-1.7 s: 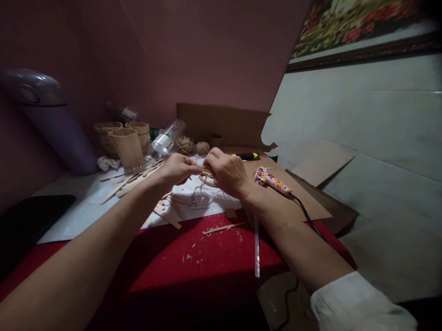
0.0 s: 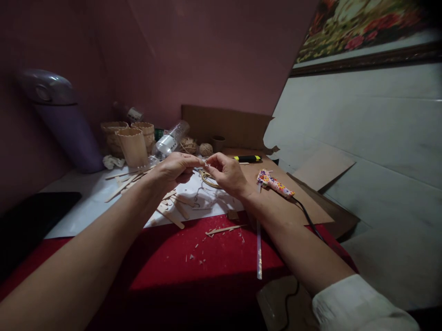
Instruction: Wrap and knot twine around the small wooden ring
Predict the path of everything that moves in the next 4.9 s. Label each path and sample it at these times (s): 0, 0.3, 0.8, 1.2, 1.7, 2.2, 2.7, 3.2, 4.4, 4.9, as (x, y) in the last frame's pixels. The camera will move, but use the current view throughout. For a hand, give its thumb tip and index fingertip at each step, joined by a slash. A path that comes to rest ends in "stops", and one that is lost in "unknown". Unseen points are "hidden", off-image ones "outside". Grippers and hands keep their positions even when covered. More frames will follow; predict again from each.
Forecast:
small wooden ring: (203, 163) (203, 165) (204, 167) (204, 165) (205, 164) (207, 166) (204, 166) (205, 166) (216, 168) (220, 166)
length of jute twine: (202, 179) (203, 179) (203, 179) (203, 176) (204, 176) (206, 177) (208, 166) (204, 177) (210, 168) (205, 162)
left hand: (204, 165)/(197, 165) (204, 164)/(198, 166) (205, 167)/(201, 169) (206, 166)/(201, 168) (208, 165)/(204, 168) (210, 165)/(205, 167) (209, 166)/(202, 168) (211, 167)/(205, 171) (206, 168)/(202, 173) (194, 156)/(193, 156)
right hand: (205, 167)/(206, 166) (206, 166)/(208, 169) (206, 167)/(209, 168) (207, 166)/(211, 169) (207, 163)/(210, 166) (207, 162)/(211, 165) (218, 159)/(214, 161) (205, 165)/(204, 170) (217, 168)/(224, 171) (219, 168)/(227, 171)

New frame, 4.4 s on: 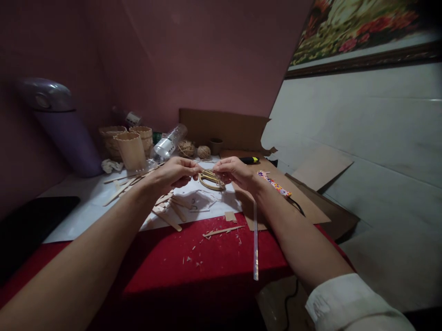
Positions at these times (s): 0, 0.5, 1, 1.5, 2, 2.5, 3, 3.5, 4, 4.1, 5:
small wooden ring: (213, 170) (217, 169) (212, 172) (214, 172) (209, 175) (208, 176) (207, 177) (204, 178) (202, 173) stops
length of jute twine: (207, 171) (203, 165) (208, 175) (204, 170) (207, 181) (208, 184) (208, 187) (207, 188) (204, 183) stops
left hand: (203, 170)/(199, 176) (191, 159)/(190, 159) (206, 175)/(206, 177) (191, 167)/(194, 163) (207, 175)/(210, 177) (209, 179)/(205, 185) (207, 181)/(203, 185) (207, 182)/(202, 186) (200, 175)/(198, 179) (201, 173)/(198, 176) (201, 170)/(196, 175)
right hand: (214, 171)/(221, 174) (216, 170)/(224, 173) (213, 173)/(220, 175) (215, 173)/(222, 175) (210, 177)/(215, 180) (206, 177)/(212, 180) (214, 179)/(209, 180) (217, 181)/(209, 180) (206, 174)/(205, 179) (206, 175)/(202, 179) (203, 171)/(208, 174)

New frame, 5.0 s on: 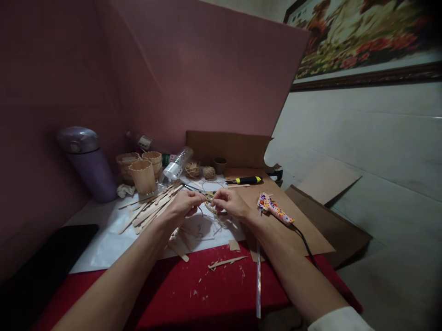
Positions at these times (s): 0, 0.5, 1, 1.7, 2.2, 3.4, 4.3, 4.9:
right hand: (210, 200)/(214, 201) (208, 194)/(211, 201) (210, 194)/(211, 200) (211, 190)/(212, 194) (210, 190)/(211, 195) (212, 198)/(210, 199) (216, 193)/(216, 198) (217, 189)/(211, 188)

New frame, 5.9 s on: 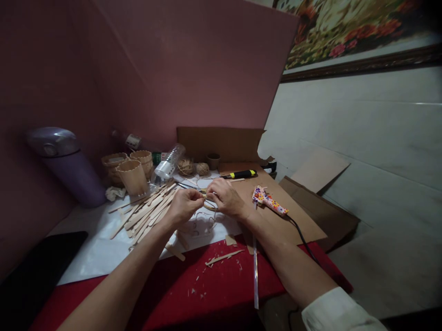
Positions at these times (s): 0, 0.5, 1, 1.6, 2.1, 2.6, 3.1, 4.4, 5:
length of jute twine: (205, 210) (202, 210) (201, 212) (200, 213) (202, 213) (207, 212) (206, 208) (209, 195) (198, 204)
left hand: (206, 200)/(204, 204) (209, 199)/(200, 205) (206, 207)/(199, 210) (205, 201)/(197, 206) (207, 200)/(202, 205) (202, 204)/(204, 206) (212, 200)/(206, 205) (201, 193)/(192, 196) (202, 194)/(197, 195)
right hand: (207, 194)/(208, 197) (204, 196)/(207, 195) (205, 197)/(205, 197) (206, 201)/(208, 200) (210, 196)/(207, 200) (209, 202)/(209, 210) (215, 194)/(210, 195) (222, 179)/(220, 170) (208, 196)/(206, 200)

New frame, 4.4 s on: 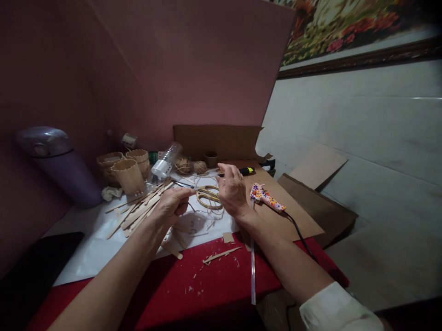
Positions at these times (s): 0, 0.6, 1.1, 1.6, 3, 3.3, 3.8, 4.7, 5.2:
length of jute twine: (206, 193) (195, 203) (199, 202) (199, 201) (197, 204) (196, 204) (197, 203) (204, 196) (199, 193)
left hand: (198, 191)/(188, 194) (199, 192)/(194, 194) (201, 193)/(197, 195) (203, 192)/(201, 195) (204, 195)/(200, 199) (203, 193)/(198, 196) (203, 193)/(197, 196) (200, 192)/(187, 196) (195, 188)/(184, 193)
right hand: (218, 177)/(216, 168) (204, 194)/(202, 198) (203, 194)/(203, 196) (204, 189)/(204, 192) (204, 190)/(206, 193) (204, 194)/(207, 198) (206, 193)/(209, 197) (210, 188)/(212, 192) (206, 186)/(204, 186)

